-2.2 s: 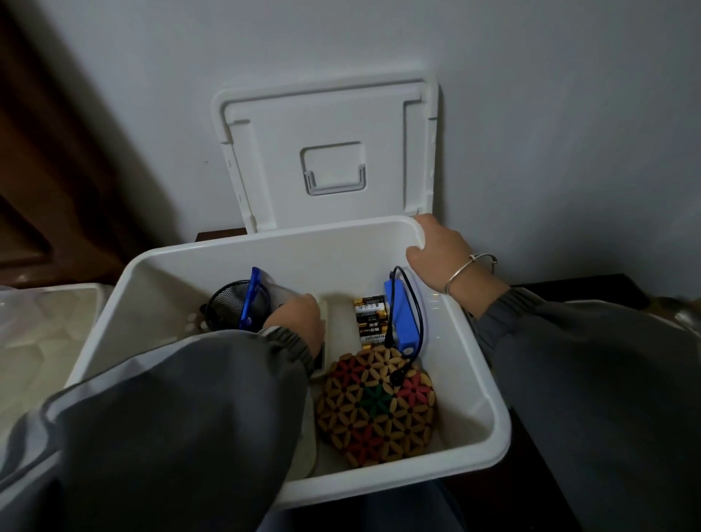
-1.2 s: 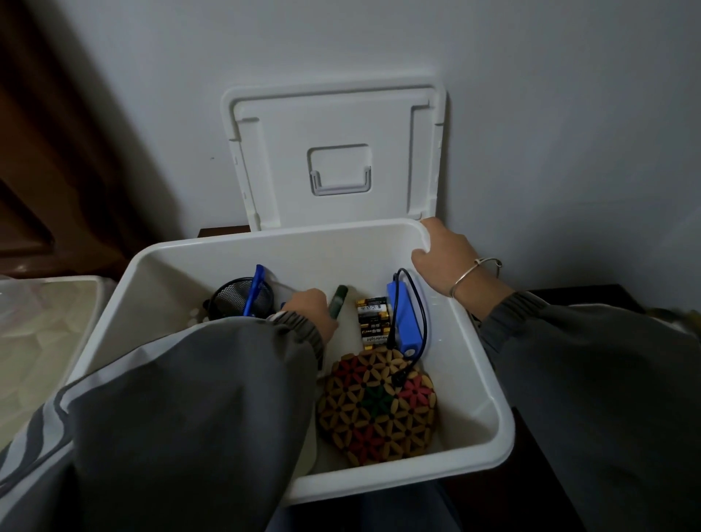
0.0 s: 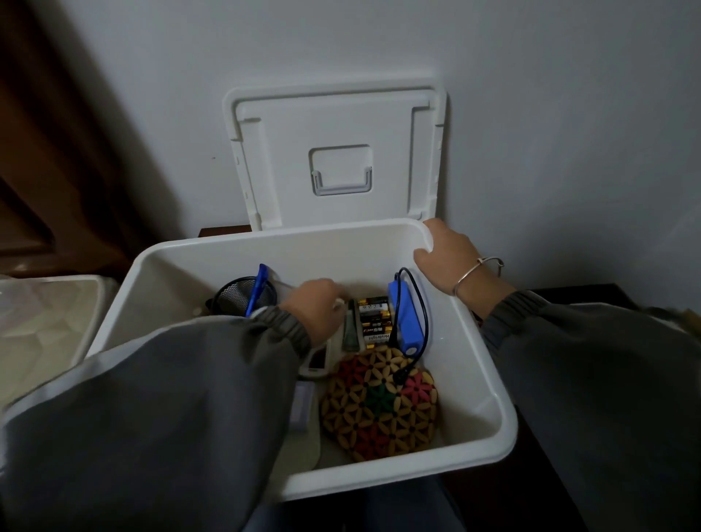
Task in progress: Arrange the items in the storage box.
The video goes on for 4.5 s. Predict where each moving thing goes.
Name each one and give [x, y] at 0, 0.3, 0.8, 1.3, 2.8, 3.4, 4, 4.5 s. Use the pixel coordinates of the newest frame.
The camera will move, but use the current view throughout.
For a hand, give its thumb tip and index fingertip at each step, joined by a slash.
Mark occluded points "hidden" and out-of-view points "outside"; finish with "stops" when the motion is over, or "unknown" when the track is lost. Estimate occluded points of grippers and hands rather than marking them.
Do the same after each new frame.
small light blue box: [300, 406] [300, 406] [300, 406] [293, 403] [361, 294] [353, 306] [342, 315] [338, 310]
left hand: [343, 298]/[350, 294] [196, 266]/[203, 243] [134, 321]/[129, 322] [136, 298]/[127, 307] [310, 341]/[329, 318] [309, 349]/[335, 318] [312, 350]/[336, 313] [309, 353]/[332, 313]
right hand: [421, 247]/[419, 225] [420, 248]/[419, 228] [415, 244]/[423, 232] [279, 390]/[285, 349] [353, 297]/[365, 279] [342, 293]/[357, 281] [321, 300]/[347, 299] [326, 297]/[345, 300]

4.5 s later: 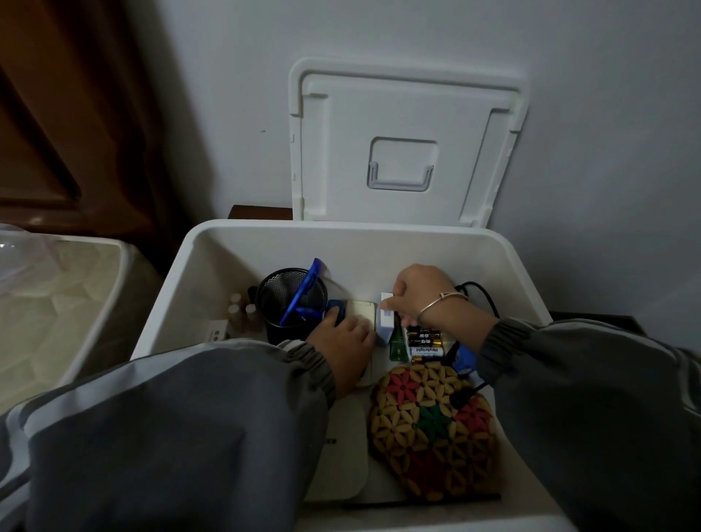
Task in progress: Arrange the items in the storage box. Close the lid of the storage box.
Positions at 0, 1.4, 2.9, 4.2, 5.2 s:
small light blue box: [386, 316] [378, 316] [385, 300] stops
white storage box lid with gray handle: [403, 160] [403, 160] [403, 160] [403, 160] [435, 83]
left hand: [356, 359]/[381, 318] [385, 327]/[394, 292] [162, 366]/[166, 342] [297, 143]/[270, 134] [306, 119]/[311, 73]
right hand: [379, 301]/[397, 306] [483, 260]/[491, 227] [508, 310]/[520, 256] [510, 172]/[539, 163] [541, 135]/[551, 98]

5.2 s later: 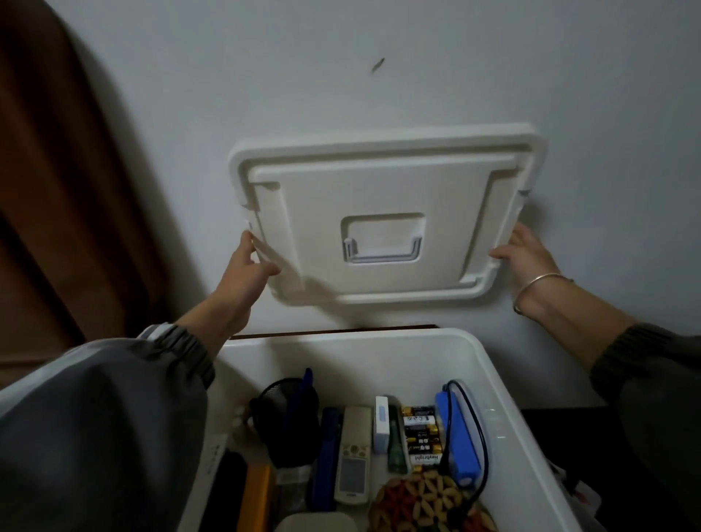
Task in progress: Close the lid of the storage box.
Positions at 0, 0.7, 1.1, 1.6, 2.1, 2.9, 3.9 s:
white storage box lid with gray handle: [383, 227] [346, 279] [336, 446] [334, 459] [337, 458] [340, 437] [337, 440]
left hand: [275, 272]/[277, 234] [48, 302]/[22, 238] [134, 479]/[122, 501] [147, 479]/[126, 508] [144, 466]/[138, 496] [168, 433]/[150, 456] [163, 427]/[153, 442]
right hand: [491, 255]/[490, 224] [657, 313]/[630, 255] [557, 468]/[529, 434] [542, 481]/[520, 466] [531, 462]/[526, 436] [489, 413]/[516, 421] [510, 401]/[514, 406]

